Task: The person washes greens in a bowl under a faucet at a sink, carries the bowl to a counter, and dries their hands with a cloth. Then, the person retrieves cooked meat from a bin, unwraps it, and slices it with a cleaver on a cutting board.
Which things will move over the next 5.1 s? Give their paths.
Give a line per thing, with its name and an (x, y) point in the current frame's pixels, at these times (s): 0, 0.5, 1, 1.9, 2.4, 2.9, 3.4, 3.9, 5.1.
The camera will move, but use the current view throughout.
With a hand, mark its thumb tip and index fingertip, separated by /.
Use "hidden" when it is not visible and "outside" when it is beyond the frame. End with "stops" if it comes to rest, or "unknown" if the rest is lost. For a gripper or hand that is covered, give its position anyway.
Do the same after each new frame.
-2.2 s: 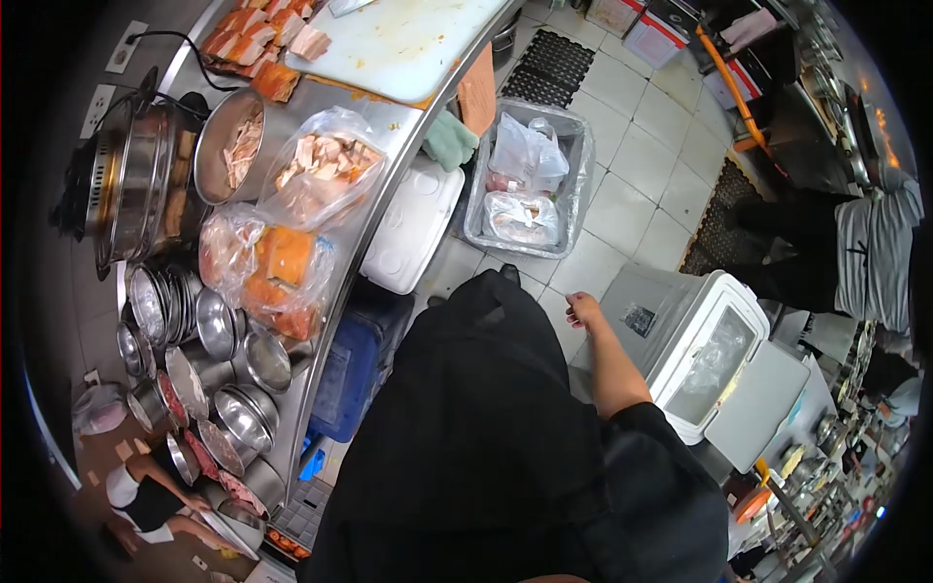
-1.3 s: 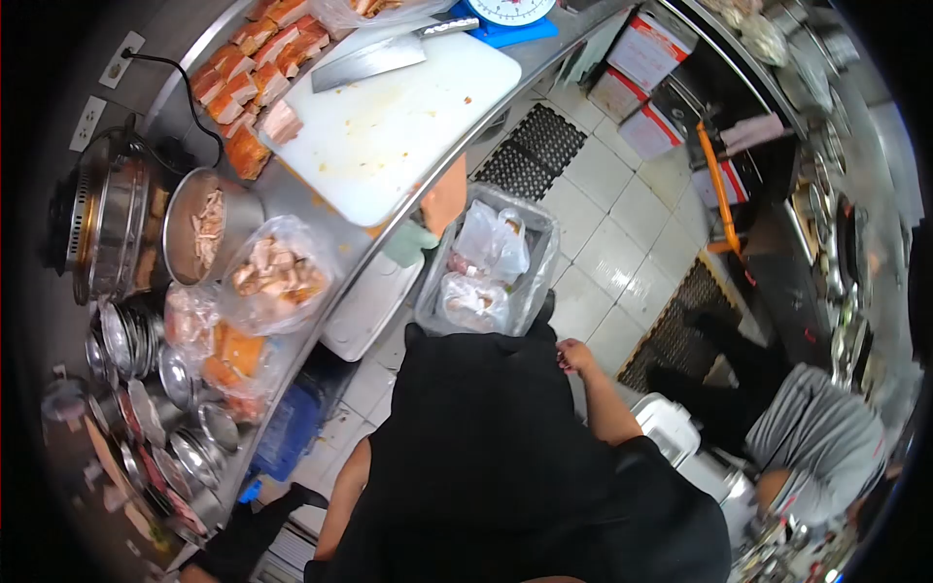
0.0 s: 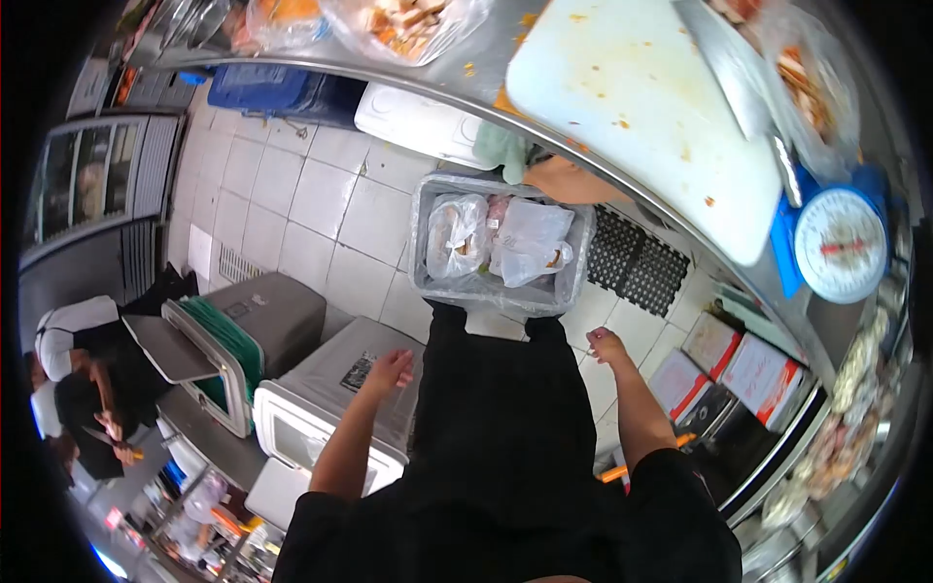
grey plastic bin with clear liner: (500, 245) (491, 238) (459, 233) (394, 205) stops
steel cleaver: (741, 85) (741, 85) (741, 85) (741, 85) (741, 85) (741, 85) (715, 79) (707, 83) hidden
white plastic bag of pork slabs: (532, 240) (532, 240) (499, 238) (422, 209) (422, 209) (422, 209) (422, 209) (422, 209) (415, 204)
left hand: (409, 349)/(411, 353) (458, 289)/(460, 296) (411, 280)/(417, 283) (411, 336)/(410, 337) (361, 273)/(363, 272) (408, 315)/(407, 316) (386, 290)/(384, 292) (477, 288)/(468, 290) (378, 183)/(382, 182)
right hand: (585, 332)/(589, 334) (569, 235)/(577, 237) (535, 242)/(536, 243) (666, 179)/(658, 178) (652, 130)/(657, 136) (671, 144)/(676, 147) (802, 173)/(805, 156) (780, 164)/(794, 133) (470, 90)/(461, 62)

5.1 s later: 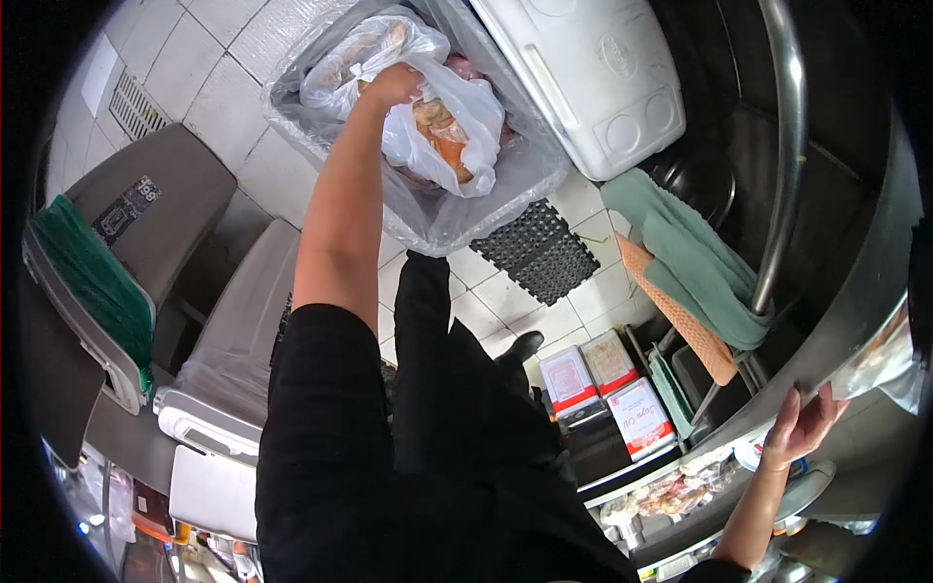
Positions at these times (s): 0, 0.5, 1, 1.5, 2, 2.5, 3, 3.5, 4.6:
steel cleaver: hidden hidden hidden hidden (827, 418) (778, 416) (764, 447) (767, 438) (773, 427)
white plastic bag of pork slabs: (443, 128) (448, 132) (455, 144) stops
large slab of roast pork belly: (443, 143) (459, 142) (466, 162) (398, 244) (729, 549) (817, 398) (817, 398) (817, 398) (839, 498)
clear plastic wrap: hidden hidden (465, 162) (396, 242) (729, 550) (819, 401) (819, 401) (819, 401) (838, 499)
small pale pork cube: (879, 321) (879, 321) (879, 321) (879, 321) (879, 321) (879, 321) (888, 348) (886, 341) (886, 341)
left hand: (425, 84)/(426, 83) (487, 151)/(476, 133) (469, 174)/(449, 154) (361, 299)/(349, 235) outside (832, 453)/(848, 430) (881, 390)/(899, 366) (839, 439)/(842, 429) (842, 521)/(846, 521)
right hand: (797, 390)/(824, 377) (797, 406)/(823, 392) (796, 403)/(823, 388) (800, 397)/(827, 384) (799, 474)/(810, 474) (750, 468)/(763, 454) (735, 494)/(733, 487) (738, 484)/(737, 480) (741, 484)/(742, 473)

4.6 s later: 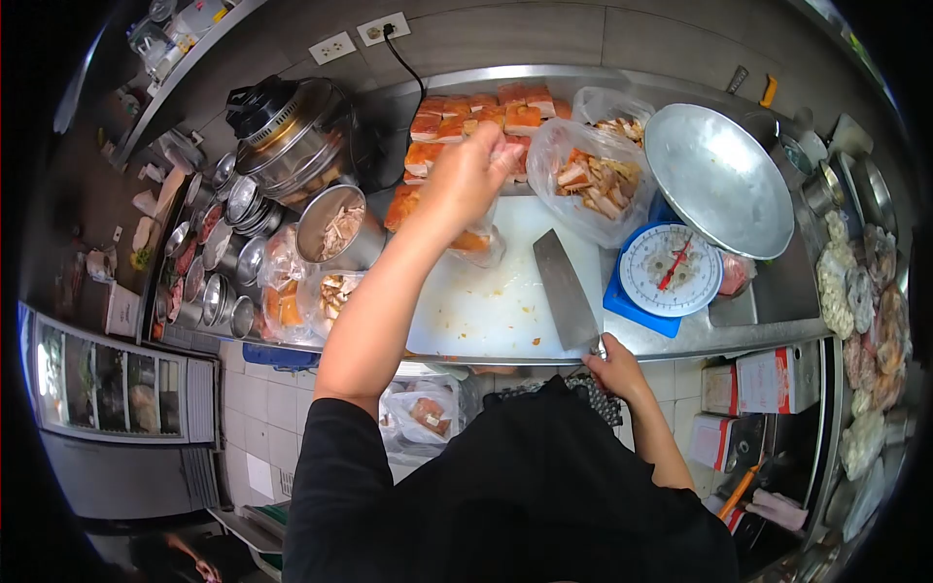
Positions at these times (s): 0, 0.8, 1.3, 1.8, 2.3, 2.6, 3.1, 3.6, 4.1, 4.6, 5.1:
steel cleaver: (569, 296) (573, 292) (574, 300) (565, 290) (535, 287) (556, 312) (557, 296) (566, 294) (489, 441) outside (417, 535)
large slab of roast pork belly: (466, 233) (484, 283) (476, 283) (474, 303) (476, 289) (449, 281) (450, 296) stops
clear plastic wrap: (474, 230) (484, 280) (481, 269) (476, 298) (466, 298) (521, 269) (443, 305) (482, 315) (426, 446) outside hidden
left hand: (519, 151)/(489, 160) (462, 273)/(467, 228) (581, 263)/(569, 271) (431, 346)/(416, 343) (436, 307)/(444, 319) (519, 230)/(523, 240) (384, 278)/(388, 283) (450, 318)/(441, 300) (400, 462)/(397, 457) outside (416, 569)/(413, 565)
right hand: (587, 354)/(594, 346) (585, 348)/(591, 345) (586, 349)/(590, 345) (583, 350)/(592, 346) (570, 342)/(581, 328) (581, 352)/(590, 344) (580, 355)/(588, 351) (593, 351)/(600, 345) (535, 451)/(530, 435) outside/(437, 579) (468, 548)/(463, 533)

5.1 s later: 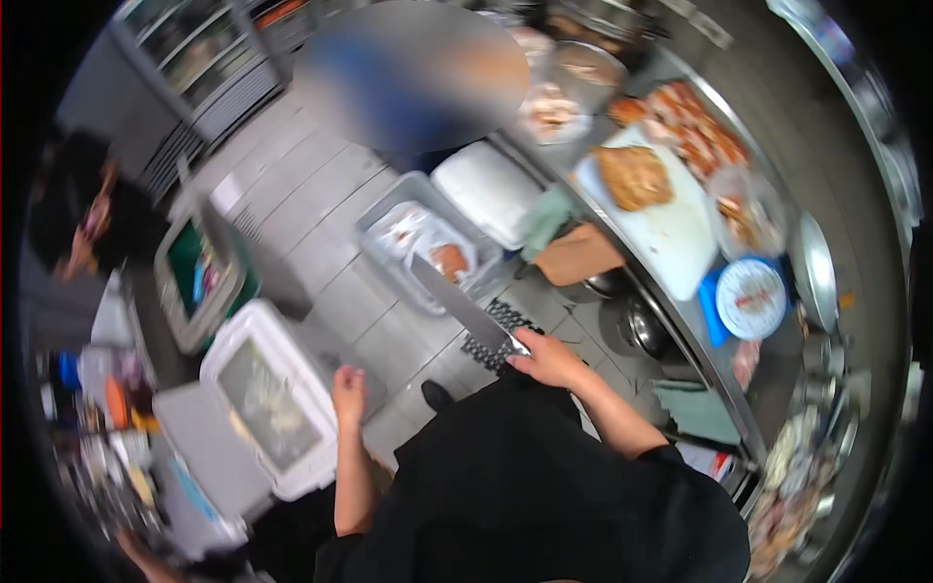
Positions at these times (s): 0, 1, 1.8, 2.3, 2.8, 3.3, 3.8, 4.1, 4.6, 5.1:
steel cleaver: (465, 308) (709, 247) (707, 250) (708, 248) (709, 243) (705, 237) (695, 240) (694, 237) (703, 226) (697, 238)
large slab of roast pork belly: (633, 176) (691, 183) (668, 193) (676, 196) (654, 200) stops
left hand: (357, 366)/(352, 362) (698, 164)/(700, 140) (669, 201)/(699, 189) (701, 197)/(702, 191) (695, 188)/(688, 183) (691, 190)/(680, 186) stops
right hand: (513, 356)/(516, 339) (703, 282)/(703, 285) (701, 287)/(701, 289) (706, 291)/(708, 290) (705, 276)/(707, 281) (697, 279)/(700, 282) (689, 284)/(693, 284) (688, 279)/(692, 279) stops

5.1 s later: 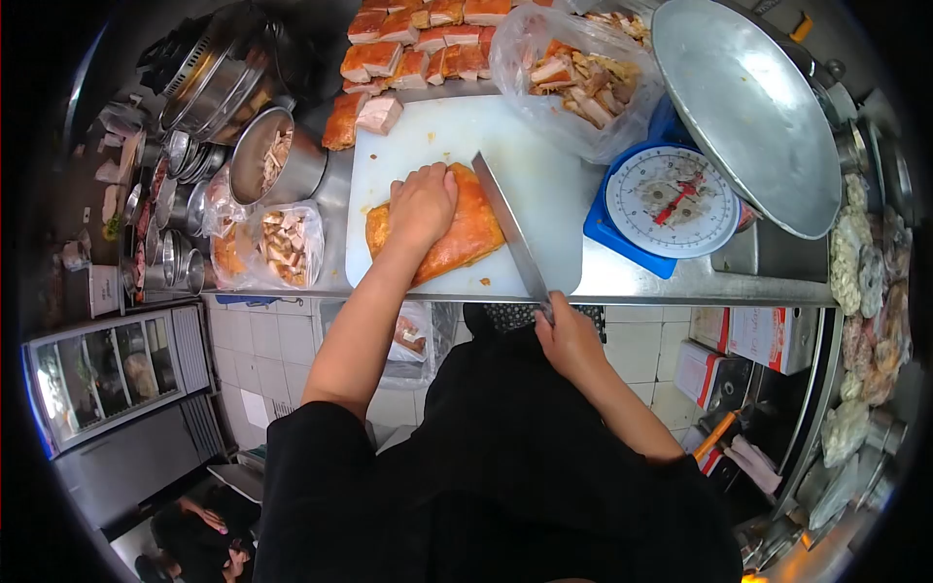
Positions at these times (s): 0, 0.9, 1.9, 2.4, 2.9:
steel cleaver: (512, 233) (467, 165) (492, 191) (546, 228) (568, 250)
left hand: (450, 172)/(443, 173) (445, 168)/(440, 170) (441, 168)/(437, 171) (442, 140)/(437, 130) (524, 162)/(530, 157)
right hand: (536, 301)/(547, 289) (501, 233)/(509, 216) (532, 250)/(544, 247) (587, 306)/(599, 294) (604, 343)/(617, 329)

